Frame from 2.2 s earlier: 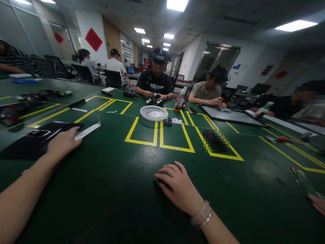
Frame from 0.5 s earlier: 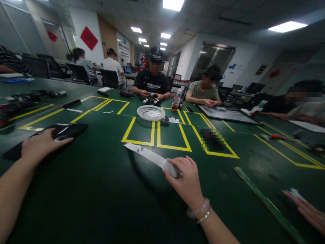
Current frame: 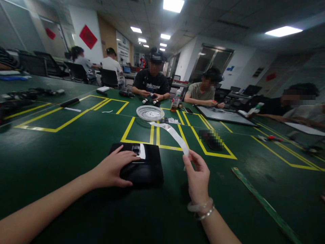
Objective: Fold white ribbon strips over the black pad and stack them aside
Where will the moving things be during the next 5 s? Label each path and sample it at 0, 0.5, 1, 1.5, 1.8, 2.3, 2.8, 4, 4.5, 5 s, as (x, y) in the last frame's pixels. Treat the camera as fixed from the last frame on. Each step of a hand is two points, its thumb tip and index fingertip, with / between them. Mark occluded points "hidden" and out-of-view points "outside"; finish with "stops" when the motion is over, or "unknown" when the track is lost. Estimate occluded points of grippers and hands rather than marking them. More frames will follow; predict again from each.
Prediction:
white flat ribbon cable: (174, 133) (140, 159) (129, 173) (132, 174) (125, 169) (62, 137) hidden (128, 169) (144, 157) (150, 153)
glossy black pad: (136, 163) (139, 166) (139, 166) (139, 166) (132, 162) (51, 133) hidden (36, 141) stops
left hand: (130, 181)/(139, 159) (135, 185)/(145, 179) (134, 188)/(142, 177) (135, 188)/(145, 159) (128, 177)/(137, 152) (76, 137)/(64, 129) unknown
right hand: (184, 156)/(187, 151) (161, 173)/(160, 163) (155, 183)/(151, 179) (157, 180)/(154, 175) (160, 176)/(157, 172) (161, 179)/(158, 176) (160, 179)/(159, 181) (156, 187)/(155, 181) (164, 173)/(162, 163) (166, 168)/(166, 161)

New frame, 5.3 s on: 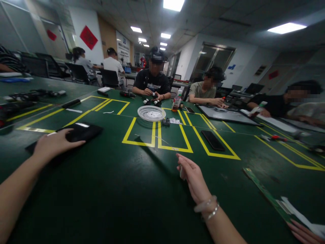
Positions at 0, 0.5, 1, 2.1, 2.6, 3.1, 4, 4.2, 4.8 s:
white flat ribbon cable: (164, 141) (166, 141) (140, 168) (133, 182) (93, 145) (60, 140) (132, 183) (130, 180) (129, 182)
glossy black pad: (66, 140) (143, 178) (145, 175) (145, 175) (96, 136) (48, 140) stops
left hand: (84, 139)/(71, 130) (136, 201)/(149, 175) (132, 175)/(143, 168) (135, 201)/(148, 171) (105, 148)/(102, 137) (76, 138)/(58, 136) (128, 187)/(144, 177) (127, 185)/(142, 178) unknown
right hand: (179, 157)/(176, 154) (181, 158)/(178, 153) (163, 183)/(157, 172) (158, 189)/(154, 186) (161, 187)/(156, 185) (160, 187)/(157, 188) (157, 196)/(155, 192) (157, 196)/(155, 191) (158, 193)/(156, 191)

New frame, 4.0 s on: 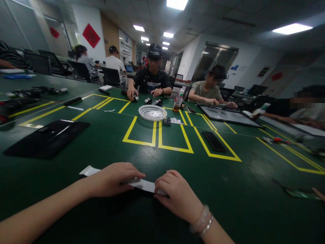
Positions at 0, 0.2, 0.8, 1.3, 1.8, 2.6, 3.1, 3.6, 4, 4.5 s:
white flat ribbon cable: (132, 182) (130, 179) (129, 181) (130, 180) (148, 164) (156, 175) (141, 178) (133, 177) (131, 176) (98, 142)
glossy black pad: (50, 138) (50, 138) (50, 138) (56, 138) (104, 141) (140, 170) (139, 169) (139, 169) (139, 169) (101, 134)
right hand: (157, 196)/(155, 191) (157, 196)/(155, 191) (158, 192)/(156, 191) (156, 188)/(154, 184) (172, 172)/(165, 168) (179, 176)/(170, 169) (164, 177)/(156, 175) (158, 188)/(150, 182) (165, 177)/(157, 173) (165, 180)/(157, 177)

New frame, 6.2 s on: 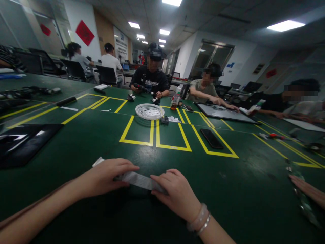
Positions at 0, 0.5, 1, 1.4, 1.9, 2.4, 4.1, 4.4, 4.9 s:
white flat ribbon cable: (133, 178) (174, 134) (197, 139) (194, 144) (142, 172) (133, 182) (51, 139) (62, 141) (135, 181)
glossy black pad: (21, 145) (22, 141) (42, 141) (138, 171) (145, 175) (145, 175) (36, 141) stops
left hand: (124, 183)/(138, 170) (59, 138)/(39, 137) (70, 138)/(54, 132) (129, 191)/(139, 162) (140, 205)/(145, 189) (137, 198)/(141, 188) (65, 141)/(56, 147) (72, 139)/(71, 134) (127, 185)/(142, 178)
right hand: (155, 192)/(150, 178) (185, 155)/(183, 154) (191, 153)/(189, 154) (190, 152)/(188, 153) (161, 187)/(157, 176) (157, 192)/(154, 185) (159, 187)/(165, 192) (158, 186)/(163, 190) (155, 191)/(150, 182)

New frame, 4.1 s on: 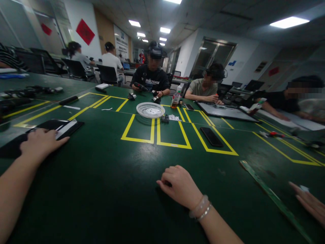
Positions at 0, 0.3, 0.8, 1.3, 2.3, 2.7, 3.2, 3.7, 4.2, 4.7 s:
white flat ribbon cable: (57, 136) (67, 138) (137, 175) (138, 170) (168, 140) (137, 171) (135, 174) (127, 172) (69, 135) (59, 138)
glossy black pad: (43, 138) (44, 138) (44, 138) (44, 138) (136, 161) (142, 165) (142, 165) (136, 163) (65, 129) (46, 136)
left hand: (70, 138)/(61, 144) (76, 136)/(75, 131) (130, 179)/(144, 173) (78, 136)/(61, 132) (129, 179)/(140, 157) (134, 183)/(140, 179) (134, 176)/(137, 175) (135, 181)/(142, 156) (83, 132)/(69, 122) (72, 139)/(62, 143)
right hand: (160, 182)/(166, 186) (159, 180)/(164, 184) (157, 185)/(151, 176) (161, 179)/(154, 172) (180, 160)/(180, 154) (159, 177)/(156, 173) (156, 183)/(153, 177) (162, 173)/(157, 170) (161, 179)/(159, 178) (163, 179)/(160, 181)

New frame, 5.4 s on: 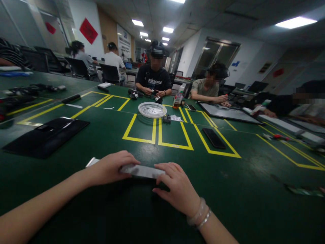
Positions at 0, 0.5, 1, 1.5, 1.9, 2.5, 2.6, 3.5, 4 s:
white flat ribbon cable: (136, 170) (151, 160) (167, 143) (162, 146) (143, 170) (137, 175) (137, 175) (59, 135) (65, 138)
glossy black pad: (50, 136) (50, 136) (70, 134) (142, 169) (142, 168) (142, 168) (142, 168) (50, 134) (45, 136)
left hand: (127, 173)/(137, 163) (101, 137)/(97, 131) (87, 136)/(80, 127) (136, 191)/(149, 169) (133, 175)/(145, 170) (135, 188)/(145, 171) (136, 192)/(147, 166) (78, 134)/(64, 128) (83, 133)/(70, 133)
right hand: (156, 188)/(158, 185) (168, 171)/(168, 173) (179, 162)/(181, 165) (177, 164)/(179, 164) (160, 177)/(159, 173) (158, 183)/(154, 178) (159, 181)/(155, 175) (167, 172)/(160, 166) (165, 174)/(159, 169)

